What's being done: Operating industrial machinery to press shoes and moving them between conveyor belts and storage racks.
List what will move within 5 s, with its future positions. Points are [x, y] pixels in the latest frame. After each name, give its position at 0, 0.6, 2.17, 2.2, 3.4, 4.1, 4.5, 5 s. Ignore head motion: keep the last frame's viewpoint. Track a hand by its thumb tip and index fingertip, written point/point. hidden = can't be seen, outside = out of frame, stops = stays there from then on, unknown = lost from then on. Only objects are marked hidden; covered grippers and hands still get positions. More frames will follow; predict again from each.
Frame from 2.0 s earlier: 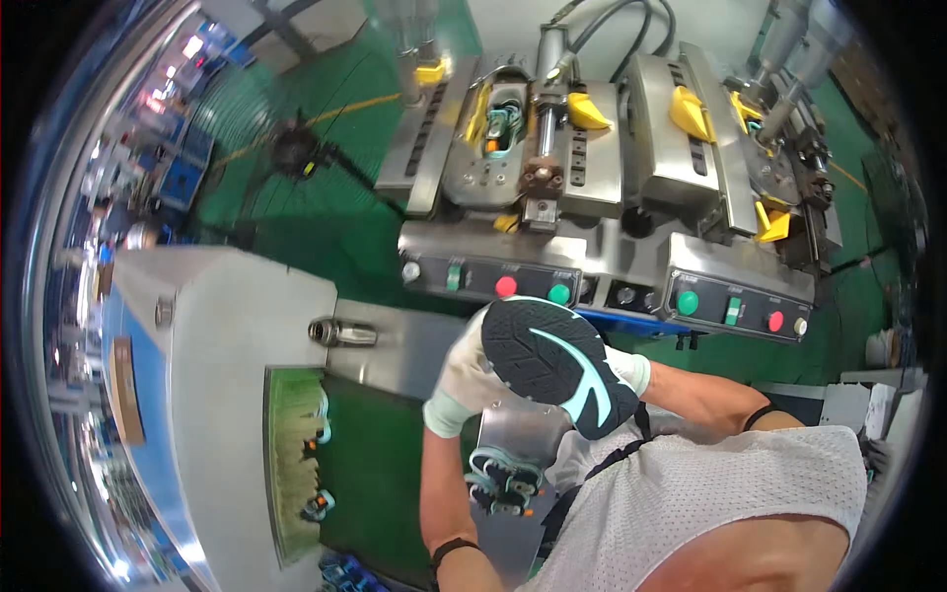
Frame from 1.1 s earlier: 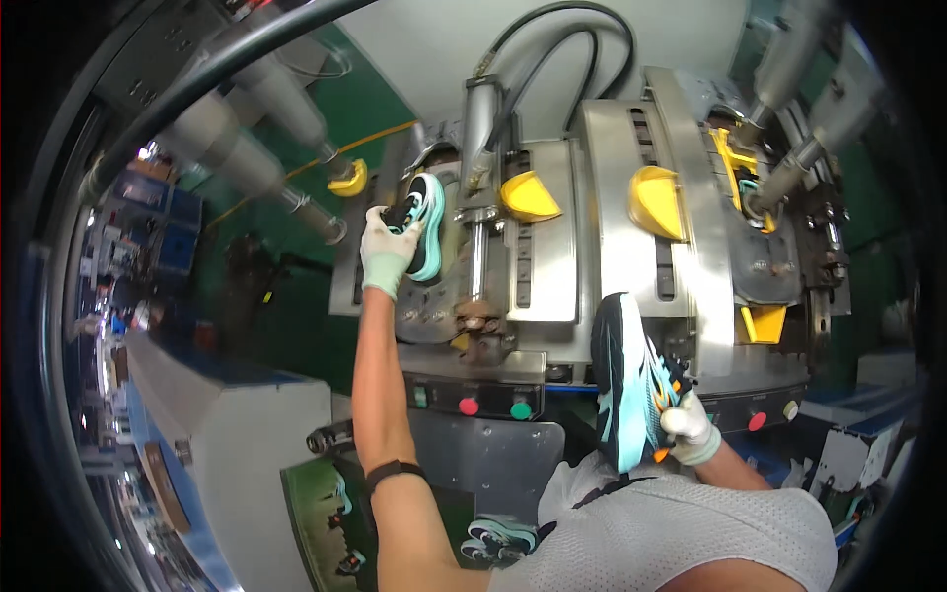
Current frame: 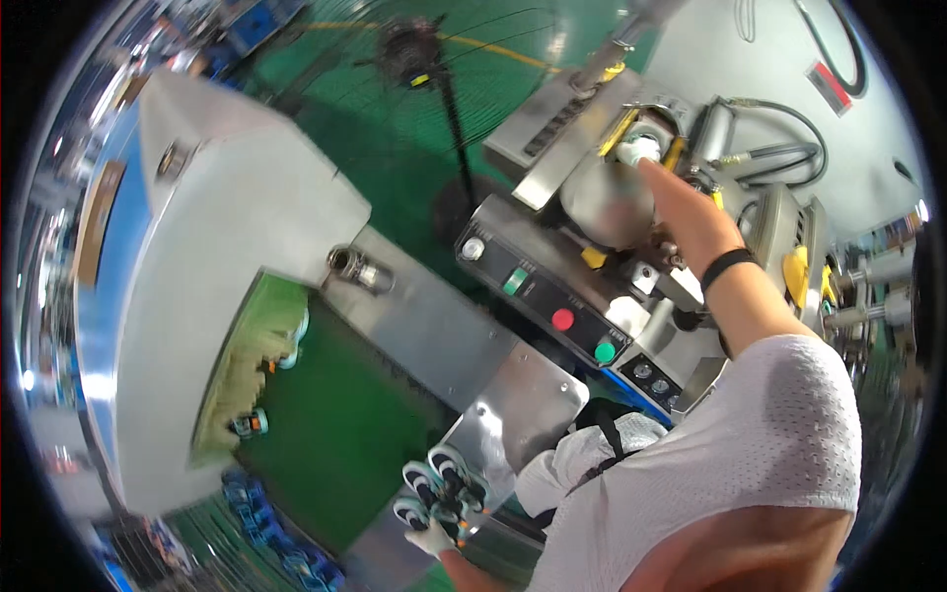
black and mint sneaker: [642, 144] [616, 151] hidden hidden hidden hidden hidden hidden
black and mint sneaker: [249, 423] [249, 423] [249, 423] [249, 423] [377, 466] [747, 492] [750, 491] [774, 310]
black and mint sneaker: [807, 324] [807, 324] [807, 324] [807, 324] [807, 324] [807, 324] [752, 278] [674, 421]
left hand: [431, 519]/[418, 527] [375, 325]/[332, 313] [384, 515]/[366, 516] [379, 511]/[362, 510] [361, 458]/[364, 453] [790, 339]/[791, 306] [761, 293]/[757, 281] [640, 441]/[638, 402]
right hand: [615, 147]/[627, 149] [586, 353]/[596, 310] [591, 431]/[591, 420] [601, 430]/[600, 422] [435, 505]/[437, 464] [738, 524]/[733, 491] [745, 514]/[742, 493] [771, 304]/[772, 306]

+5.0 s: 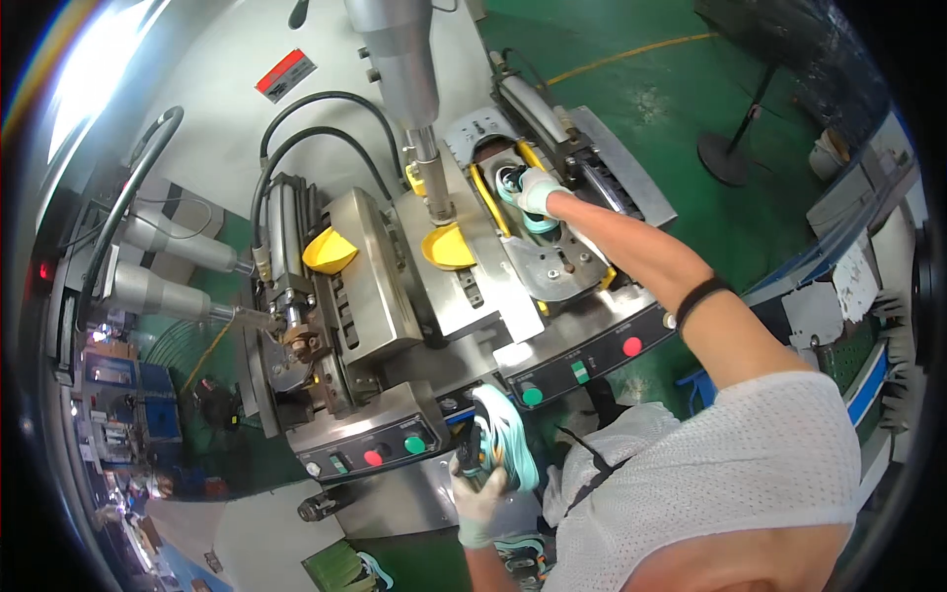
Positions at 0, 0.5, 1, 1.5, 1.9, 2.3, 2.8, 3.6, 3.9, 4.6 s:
black and mint sneaker: [519, 549] [519, 549] [510, 546] [497, 521] [535, 461] [750, 415] [855, 340] hidden hidden hidden
black and mint sneaker: [525, 197] [512, 188] [554, 155] stops
black and mint sneaker: [497, 440] [509, 518] [500, 517] [491, 514] [570, 468] [797, 446] [866, 413] hidden hidden hidden
black and mint sneaker: [373, 571] [373, 571] [373, 571] [373, 571] [373, 571] [373, 571] [373, 571] [373, 571] [383, 567] [452, 551]
left hand: [500, 471]/[470, 449] [518, 513]/[498, 526] [521, 555]/[501, 561] [508, 527]/[483, 532] [553, 487]/[523, 471] [756, 447]/[762, 402] [862, 360]/[864, 326] [418, 549]/[411, 551] [377, 569]/[368, 573] [448, 562]/[443, 561]
right hand: [514, 202]/[525, 194] [501, 218]/[516, 200] [534, 421]/[497, 399] [501, 512]/[492, 487] [572, 474]/[585, 440] [790, 456]/[800, 440] [864, 409]/[873, 418] [652, 423]/[654, 406] [652, 419]/[655, 405] [490, 518]/[502, 499]

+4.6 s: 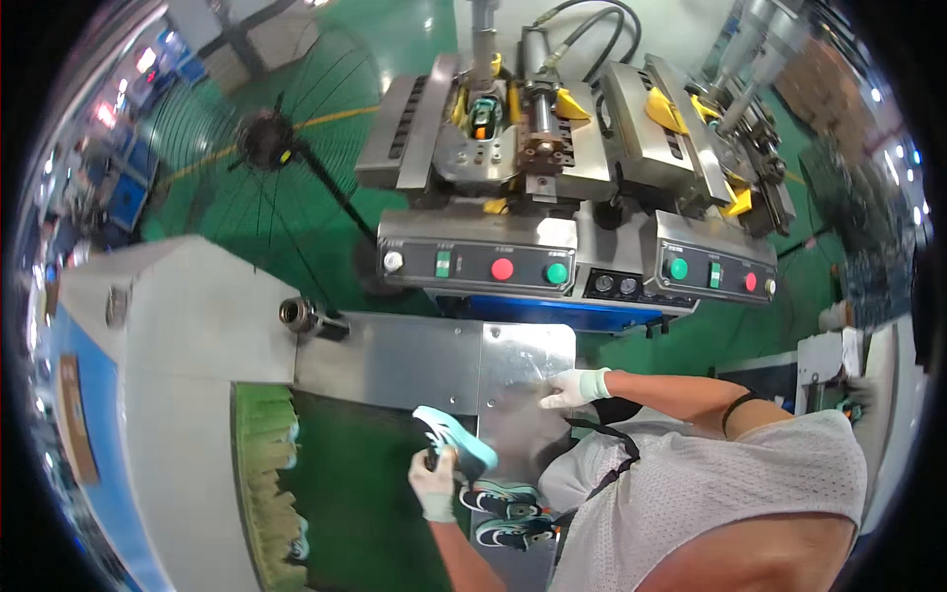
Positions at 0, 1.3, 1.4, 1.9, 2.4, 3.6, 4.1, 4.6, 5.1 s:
black and mint sneaker: [482, 115] [469, 103] [474, 109] [485, 444] [508, 463] stops
black and mint sneaker: [454, 443] [668, 201] [651, 186] [482, 125] [497, 128] hidden hidden hidden hidden
black and mint sneaker: [297, 539] [297, 539] [297, 539] [297, 539] [297, 539] [301, 534] [357, 518] [563, 428] [810, 250]
left hand: [445, 454]/[431, 454] [474, 104]/[449, 86] [474, 115]/[444, 93] [491, 436]/[466, 448] [503, 443]/[477, 458] [300, 556]/[289, 560] [340, 524]/[338, 522] [480, 432]/[473, 414] [744, 300]/[751, 278]
right hand: [540, 406]/[544, 397] [697, 209]/[661, 198] [677, 188]/[642, 184] [481, 106]/[488, 108] [483, 121]/[494, 118] [607, 383]/[603, 354] [697, 223]/[579, 195] unknown

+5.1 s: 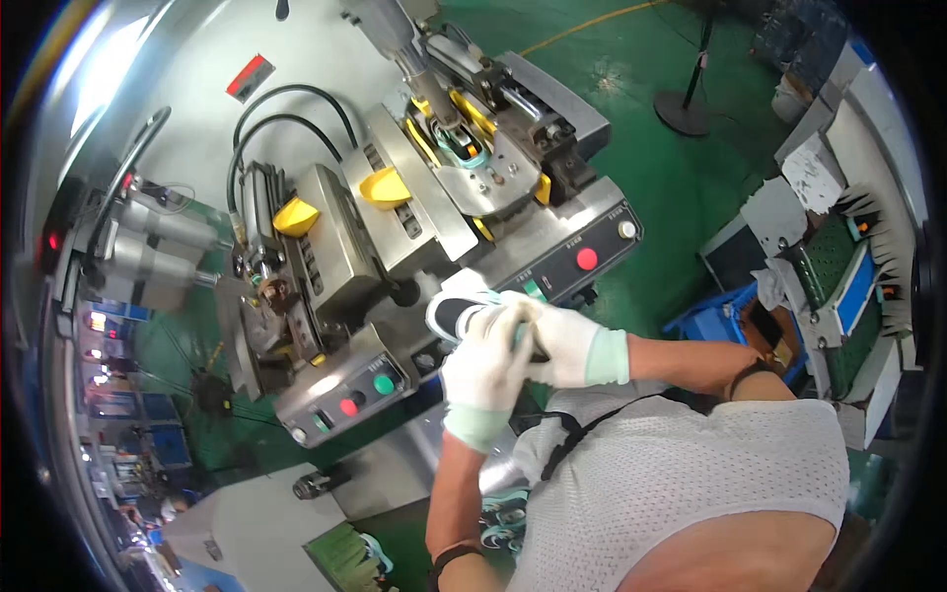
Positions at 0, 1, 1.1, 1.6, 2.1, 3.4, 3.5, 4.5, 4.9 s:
black and mint sneaker: [505, 500] [505, 500] [505, 500] [505, 500] hidden [508, 425] [556, 395] [840, 238] hidden
black and mint sneaker: [460, 141] [457, 150] [450, 150] [472, 447] hidden [537, 414] [596, 389] [884, 302] hidden
black and mint sneaker: [476, 318] [621, 172] [583, 147] [459, 145] [412, 150] [412, 150] [412, 150] hidden hidden
left hand: [528, 339]/[518, 312] [452, 149]/[455, 147] [440, 158]/[442, 151] [478, 467]/[461, 470] [486, 455]/[471, 468] [541, 438]/[516, 419] [579, 418]/[565, 395] [822, 265]/[821, 229] [537, 415]/[508, 404]
right hand: [504, 369]/[489, 311] [648, 252]/[632, 237] [615, 214]/[599, 202] [457, 154]/[468, 140] [435, 270]/[423, 224] [551, 430]/[556, 404] [607, 411]/[609, 383] [882, 303]/[894, 305] [836, 240]/[827, 194]

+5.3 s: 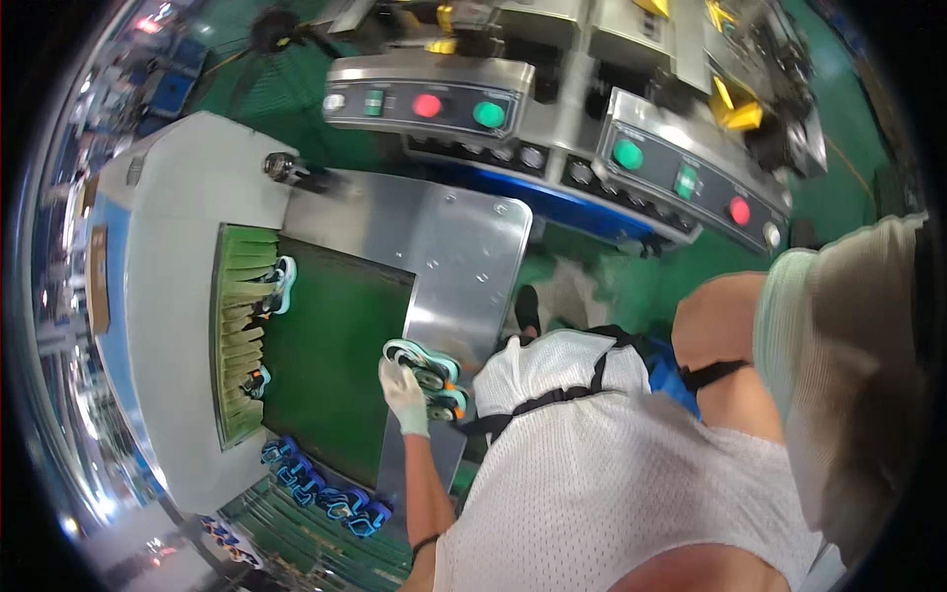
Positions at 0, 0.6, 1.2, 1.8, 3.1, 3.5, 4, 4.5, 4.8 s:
black and mint sneaker: hidden hidden hidden outside [382, 99] [433, 310] [436, 332] [423, 333] [423, 333]
black and mint sneaker: [277, 286] [277, 286] [290, 298] [374, 253] outside [510, 1] [508, 8] [424, 7] [424, 7]
left hand: [404, 368]/[383, 358] [335, 307]/[321, 299] [300, 306]/[288, 296] [376, 274]/[361, 249] [384, 109]/[356, 104] [439, 313]/[417, 322] [456, 321]/[441, 342] [387, 330]/[368, 341] [304, 391]/[293, 402]
right hand: [804, 223]/[812, 147] [294, 141]/[304, 58] [348, 211]/[345, 167] [457, 226]/[455, 231] outside/[496, 6] outside [489, 3]/[499, 2] [479, 132]/[470, 88] [510, 164]/[485, 118]

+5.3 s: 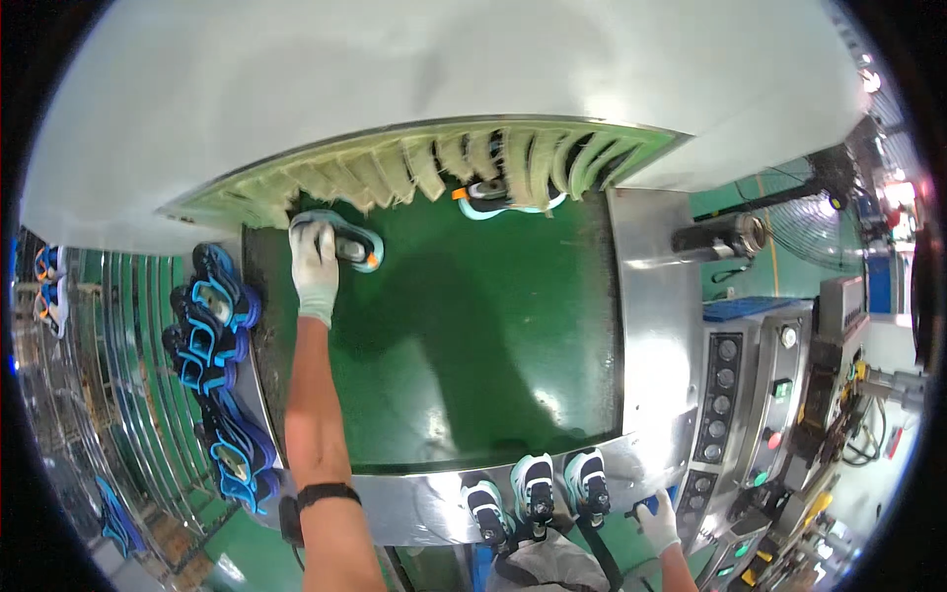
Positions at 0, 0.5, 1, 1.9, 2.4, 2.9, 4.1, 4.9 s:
black and mint sneaker: [587, 487] [587, 487] [587, 487] hidden hidden hidden [594, 471] outside
black and mint sneaker: hidden hidden hidden [785, 552] [797, 547] [722, 545] [662, 505] outside
black and mint sneaker: [340, 241] [616, 463] outside outside outside [771, 505] hidden hidden
left hand: [334, 232]/[327, 224] [631, 489]/[635, 476] outside [779, 534]/[784, 520] [789, 523]/[790, 517] [685, 541]/[700, 509] [597, 489]/[587, 459] outside
right hand: [640, 510]/[659, 490] [614, 509]/[640, 483] outside outside outside [777, 502]/[774, 507] [608, 488]/[638, 460] outside

